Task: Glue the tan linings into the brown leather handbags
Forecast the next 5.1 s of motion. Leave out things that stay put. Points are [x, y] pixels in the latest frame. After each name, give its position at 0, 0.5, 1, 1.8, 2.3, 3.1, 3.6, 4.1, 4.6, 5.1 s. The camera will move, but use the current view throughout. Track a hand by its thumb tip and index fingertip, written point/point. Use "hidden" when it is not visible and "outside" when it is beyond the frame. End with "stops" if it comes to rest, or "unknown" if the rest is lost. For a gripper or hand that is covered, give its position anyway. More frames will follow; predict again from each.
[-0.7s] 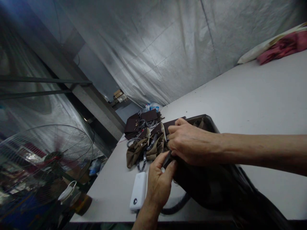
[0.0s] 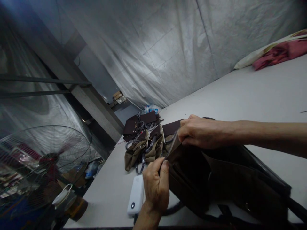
brown leather handbag with tan lining: [223, 174] [216, 175] [207, 172] [208, 174] [205, 176] [213, 174] [234, 174] [235, 175] stops
left hand: [165, 161]/[168, 161] [168, 162]/[172, 162] [179, 150]/[176, 151] [178, 152]/[181, 148] [182, 148]/[176, 146] [183, 137]/[183, 139] [185, 133]/[184, 134] stops
right hand: [184, 142]/[187, 146] [180, 138]/[181, 142] [180, 136]/[182, 142] [191, 128]/[186, 132] [189, 129]/[186, 133] [198, 126]/[193, 130] [200, 127]/[190, 126] [198, 126]/[191, 127] [199, 126]/[193, 131] [197, 125]/[195, 129]

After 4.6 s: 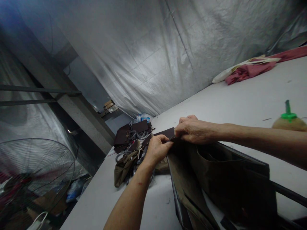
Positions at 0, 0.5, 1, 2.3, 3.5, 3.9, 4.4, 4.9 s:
brown leather handbag with tan lining: [218, 182] [218, 182] [214, 183] [195, 177] [189, 179] [188, 180] [190, 185] [206, 180]
left hand: [172, 144]/[171, 146] [173, 144]/[172, 145] [174, 146]/[170, 141] [172, 163]/[176, 152] [159, 148]/[157, 151] [159, 147]/[157, 151] [163, 148]/[160, 151] [167, 162]/[163, 151]
right hand: [184, 136]/[179, 141] [182, 135]/[181, 139] [179, 135]/[181, 139] [199, 148]/[190, 140] [186, 140]/[185, 140] [180, 139]/[182, 141] [167, 141]/[175, 145] [181, 142]/[184, 148]

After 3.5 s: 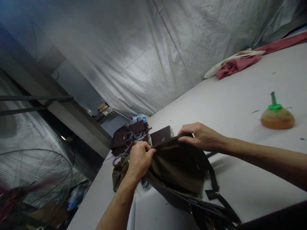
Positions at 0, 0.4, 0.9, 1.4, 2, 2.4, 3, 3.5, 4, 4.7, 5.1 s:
brown leather handbag with tan lining: [185, 179] [183, 180] [186, 186] [201, 179] [203, 179] [203, 181] [199, 182] [198, 180] [196, 181] [196, 177] [193, 178]
left hand: [153, 149]/[152, 153] [154, 149]/[152, 153] [158, 149]/[155, 153] [162, 164]/[158, 153] [164, 156]/[161, 154] [166, 160]/[160, 154] [160, 166]/[159, 157] [160, 156]/[159, 159] [161, 155]/[157, 159] [163, 151]/[163, 145] [163, 149]/[162, 148]
right hand: [179, 139]/[179, 140] [173, 139]/[176, 141] [160, 143]/[169, 145] [175, 142]/[178, 148] [173, 141]/[178, 146] [169, 149]/[164, 151] [168, 147]/[170, 151] [168, 148]/[170, 152] [157, 140]/[164, 145] [176, 139]/[173, 141] [167, 140]/[167, 144]

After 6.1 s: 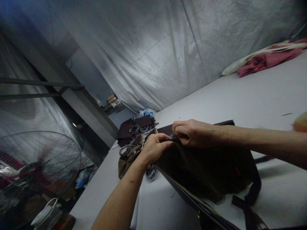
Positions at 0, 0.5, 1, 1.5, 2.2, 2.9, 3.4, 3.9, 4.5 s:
brown leather handbag with tan lining: [209, 176] [208, 177] [208, 177] [208, 178] [203, 175] [209, 176] [218, 169] [215, 169] [223, 144]
left hand: [174, 144]/[173, 143] [175, 142]/[172, 146] [176, 144]/[173, 146] [173, 156]/[167, 150] [172, 157]/[172, 146] [173, 140]/[171, 148] [196, 181]/[186, 170] [205, 144]/[189, 149] [163, 142]/[163, 139]
right hand: [182, 138]/[182, 141] [178, 136]/[178, 135] [179, 138]/[177, 142] [185, 138]/[177, 141] [200, 135]/[200, 139] [206, 129]/[213, 134] [208, 127]/[220, 134] [219, 156]/[211, 147] [249, 135]/[251, 137]

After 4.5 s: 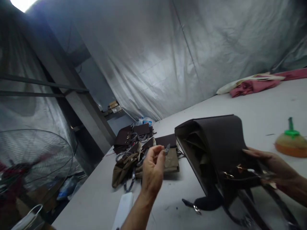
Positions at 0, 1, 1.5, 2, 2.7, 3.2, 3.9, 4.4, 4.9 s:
brown leather handbag with tan lining: [216, 157] [205, 157] [198, 172] [197, 175] [204, 173] [201, 173] [202, 172] stops
left hand: [163, 149]/[162, 147] [179, 164]/[184, 165] [179, 171]/[180, 166] [169, 163]/[173, 167] [174, 166]/[178, 168] [174, 165]/[178, 170] [174, 166]/[176, 172] [178, 160]/[177, 165] [180, 158]/[179, 160]

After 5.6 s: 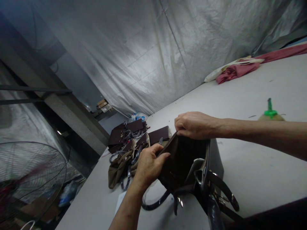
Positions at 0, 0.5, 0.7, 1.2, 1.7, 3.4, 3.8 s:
brown leather handbag with tan lining: [191, 163] [190, 163] [189, 164] [183, 173] [180, 174] [197, 170] [195, 170]
left hand: [167, 154]/[167, 156] [170, 144]/[167, 152] [174, 143]/[170, 150] [170, 140]/[168, 145] [171, 141]/[175, 140] [169, 140]/[168, 140] [166, 140]/[163, 144]
right hand: [180, 132]/[182, 135] [180, 132]/[181, 135] [179, 133]/[181, 136] [183, 135]/[179, 134] [179, 131]/[181, 133] [198, 144]/[180, 130] [196, 134]/[185, 128]

